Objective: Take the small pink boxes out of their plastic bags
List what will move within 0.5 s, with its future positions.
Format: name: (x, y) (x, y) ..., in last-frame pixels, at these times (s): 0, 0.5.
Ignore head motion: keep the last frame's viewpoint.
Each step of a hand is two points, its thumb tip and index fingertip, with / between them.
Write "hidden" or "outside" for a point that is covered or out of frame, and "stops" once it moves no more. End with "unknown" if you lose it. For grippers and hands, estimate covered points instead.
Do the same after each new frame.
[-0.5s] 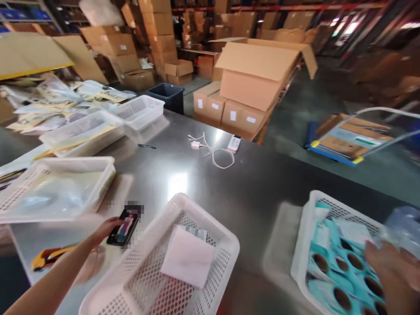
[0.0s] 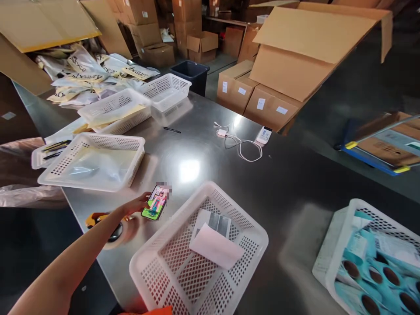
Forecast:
left hand: (149, 209)/(155, 195) (151, 193)/(154, 197)

